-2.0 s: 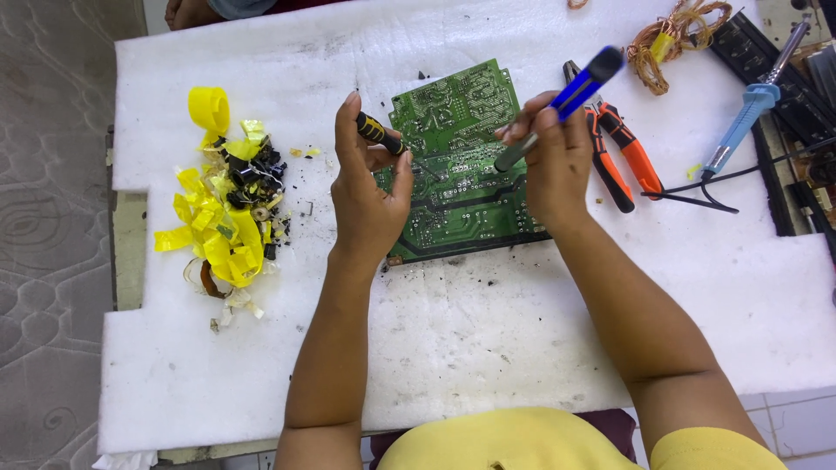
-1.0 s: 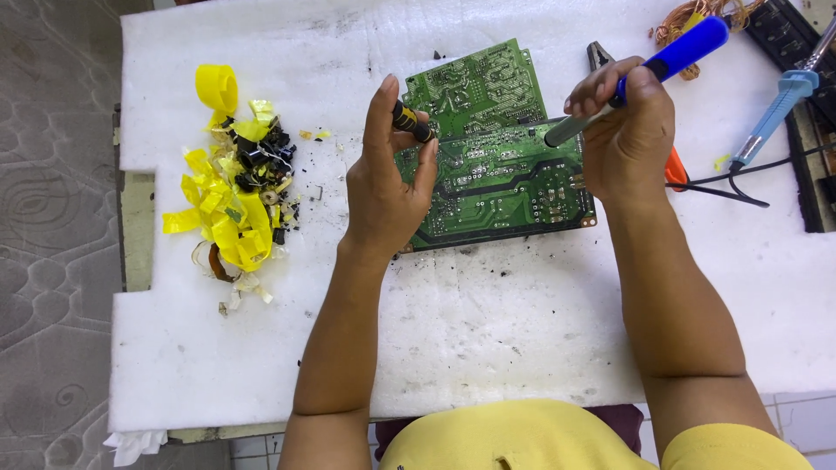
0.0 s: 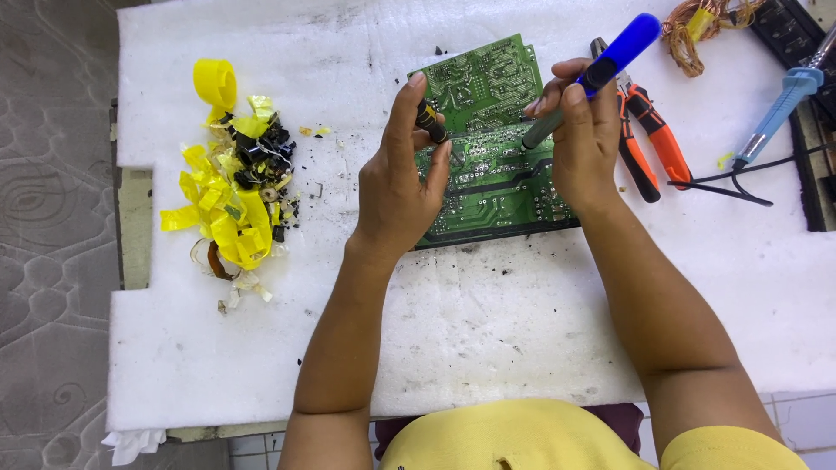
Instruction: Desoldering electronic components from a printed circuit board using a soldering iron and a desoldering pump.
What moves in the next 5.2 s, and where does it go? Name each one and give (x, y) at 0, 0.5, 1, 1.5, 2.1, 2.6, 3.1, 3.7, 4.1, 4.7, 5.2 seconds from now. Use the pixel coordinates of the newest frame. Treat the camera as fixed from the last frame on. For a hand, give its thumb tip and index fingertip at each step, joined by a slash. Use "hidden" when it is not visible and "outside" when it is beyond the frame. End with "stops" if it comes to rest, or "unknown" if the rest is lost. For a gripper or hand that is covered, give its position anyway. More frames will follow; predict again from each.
blue and silver desoldering pump: (588, 84) (607, 75) (670, 90) (601, 94) (587, 98) (594, 71) (746, 43) (705, 118) (627, 128) (589, 145) (556, 147)
black and yellow screwdriver: (438, 133) (438, 134) (440, 133) (442, 134) (441, 133) (441, 135) (389, 109) (381, 152) (406, 169) (435, 184) (427, 179)
left hand: (448, 145)/(415, 92) (446, 145)/(413, 90) (451, 146)/(418, 92) (452, 145)/(423, 92) (452, 145)/(424, 94) (451, 144)/(416, 92) (400, 114)/(277, 73) (395, 157)/(284, 129) (414, 177)/(321, 140) (440, 193)/(369, 156) (435, 186)/(357, 148)
right hand: (573, 89)/(560, 72) (600, 64)/(584, 70) (745, 78)/(647, 109) (601, 83)/(580, 108) (585, 92)/(569, 110) (574, 74)/(565, 62) (827, 20)/(768, 18) (826, 110)/(689, 141) (646, 124)/(609, 149) (595, 145)/(565, 162) (554, 160)/(524, 143)

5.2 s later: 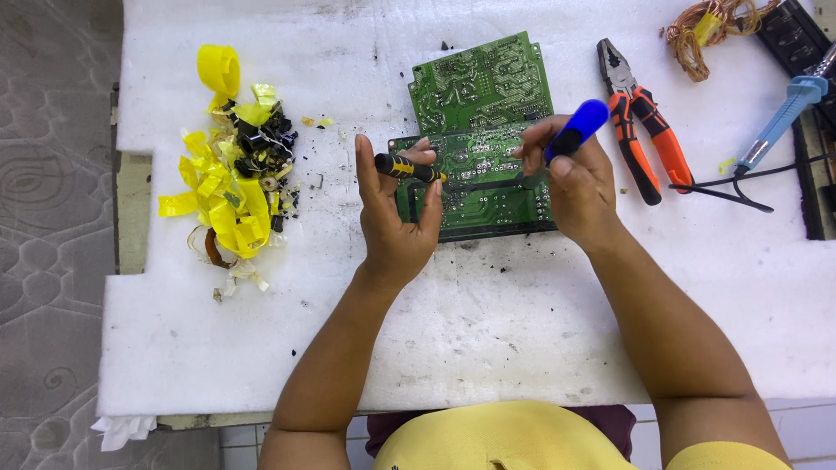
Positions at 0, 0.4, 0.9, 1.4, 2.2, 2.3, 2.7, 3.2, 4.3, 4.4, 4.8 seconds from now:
blue and silver desoldering pump: (559, 146) (556, 144) (569, 130) (677, 132) (612, 131) (608, 133) (591, 140) (560, 126) (641, 76) (636, 76) (544, 103)
black and yellow screwdriver: (428, 174) (410, 165) (404, 167) (409, 174) (410, 172) (410, 173) (412, 173) (413, 173) (392, 156) stops
left hand: (436, 182)/(359, 139) (417, 175)/(326, 134) (411, 174)/(323, 134) (420, 184)/(341, 148) (420, 182)/(345, 141) (419, 183)/(346, 142) (420, 183)/(350, 141) (422, 183)/(352, 140) (403, 166)/(326, 122) stops
right hand: (556, 159)/(527, 141) (545, 157)/(531, 124) (558, 138)/(543, 116) (806, 165)/(651, 149) (616, 120)/(587, 147) (616, 123)/(584, 149) (600, 132)/(564, 154) (557, 134)/(536, 116) (752, 53)/(623, 104) (716, 41)/(619, 94) (538, 89)/(527, 115)

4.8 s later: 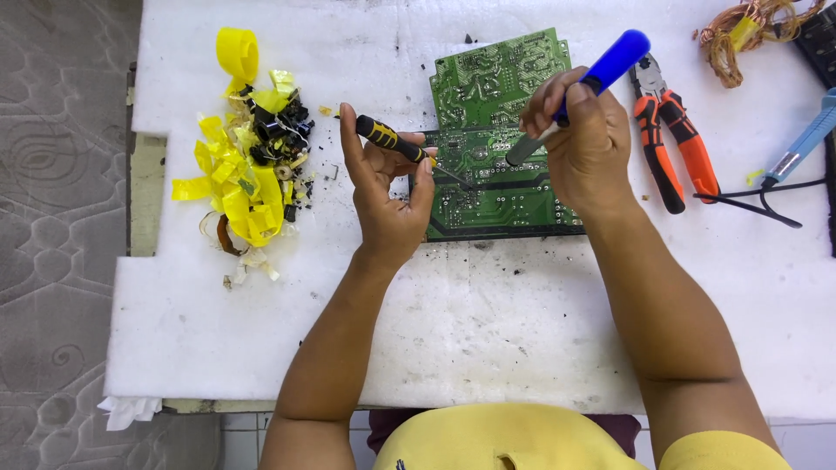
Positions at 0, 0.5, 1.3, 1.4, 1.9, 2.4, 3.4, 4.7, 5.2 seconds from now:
blue and silver desoldering pump: (575, 101) (554, 110) (672, 57) (693, 55) (687, 64) (630, 76) (585, 68) (697, 68) (658, 67)
black and yellow screwdriver: (414, 153) (429, 164) (421, 157) (415, 154) (415, 153) (420, 156) (419, 156) (438, 91) (456, 95)
left hand: (424, 162)/(347, 113) (439, 177)/(370, 139) (430, 170)/(353, 128) (425, 167)/(343, 128) (426, 165)/(341, 128) (427, 168)/(346, 130) (428, 168)/(344, 129) (447, 101)/(397, 13) (467, 109)/(426, 23)
right hand: (570, 86)/(555, 112) (556, 98)/(533, 119) (722, 15)/(676, 13) (815, 20)/(708, 32) (804, 19)/(688, 50) (646, 44)/(620, 65) (576, 61)/(563, 44) (813, 49)/(668, 83) (670, 38)/(630, 58)

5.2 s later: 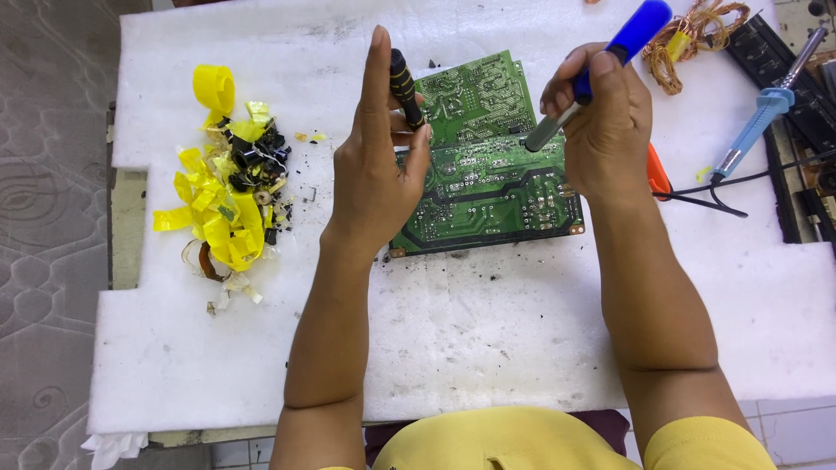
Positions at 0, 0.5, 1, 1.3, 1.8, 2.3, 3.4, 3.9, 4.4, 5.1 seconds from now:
blue and silver desoldering pump: (592, 81) (547, 96) (508, 99) (486, 109) (465, 105) (510, 101) (539, 175) (533, 183) (551, 172) (560, 161)
black and yellow screwdriver: (414, 115) (438, 118) (441, 120) (458, 130) (469, 143) (418, 116) (422, 124) (431, 126) (436, 129) (434, 121)
left hand: (429, 127)/(378, 54) (451, 135)/(407, 68) (453, 132)/(427, 74) (467, 142)/(449, 97) (479, 154)/(466, 124) (430, 124)/(404, 77) (429, 140)/(406, 61) (441, 141)/(410, 65) (446, 146)/(415, 66) (443, 137)/(406, 62)
right hand: (596, 56)/(568, 74) (548, 80)/(522, 89) (480, 114)/(476, 97) (475, 131)/(474, 104) (469, 141)/(462, 103) (486, 121)/(506, 86) (528, 190)/(536, 164) (517, 195)/(523, 171) (536, 182)/(544, 162) (545, 170)/(556, 149)

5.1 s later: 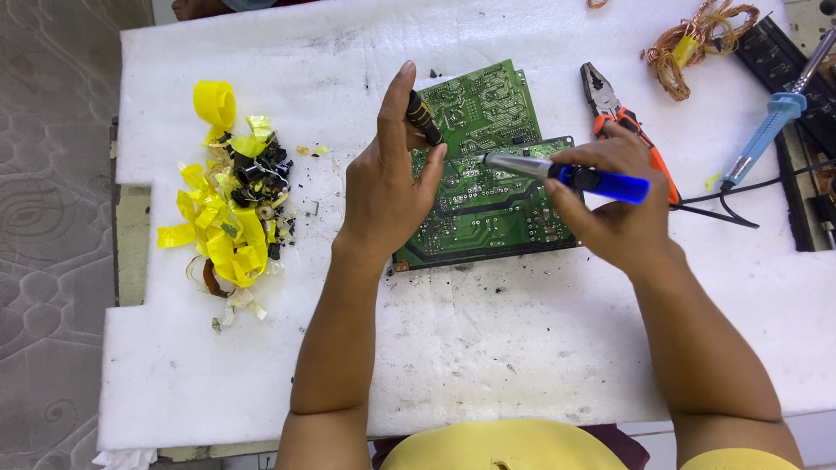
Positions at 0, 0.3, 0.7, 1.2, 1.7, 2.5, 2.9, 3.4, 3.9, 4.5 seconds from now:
blue and silver desoldering pump: (563, 174) (594, 162) (578, 180) (578, 194) (567, 194) (581, 188) (563, 198) (573, 190) (571, 188) (601, 176)
black and yellow screwdriver: (434, 136) (429, 133) (434, 138) (457, 155) stops
left hand: (444, 149)/(404, 78) (440, 144)/(398, 78) (442, 149)/(412, 80) (465, 169)/(447, 92) (462, 172)/(439, 91) (466, 175)/(445, 97) stops
right hand: (548, 182)/(558, 161) (576, 168)/(588, 148) (556, 188)/(567, 167) (554, 197)/(567, 180) (544, 201)/(559, 182) (566, 193)/(577, 174) (542, 206)/(554, 188) (552, 197)/(562, 175) (554, 194)/(560, 177) (581, 180)/(592, 162)

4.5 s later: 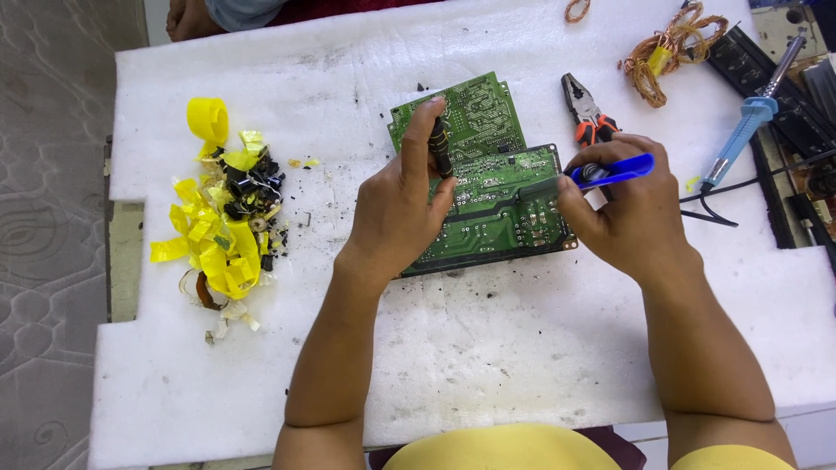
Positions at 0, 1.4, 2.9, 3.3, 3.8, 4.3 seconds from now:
blue and silver desoldering pump: (583, 179) (568, 181) (538, 199) (521, 206) (527, 204) (556, 176)
left hand: (453, 184)/(433, 108) (445, 166)/(431, 113) (445, 176)/(436, 126) (444, 181)/(435, 124) (444, 175)/(442, 112) (453, 175)/(458, 116)
right hand: (564, 183)/(574, 166) (549, 188)/(554, 179) (523, 213)/(522, 189) (509, 221)/(507, 193) (509, 214)/(507, 192) (539, 185)/(540, 163)

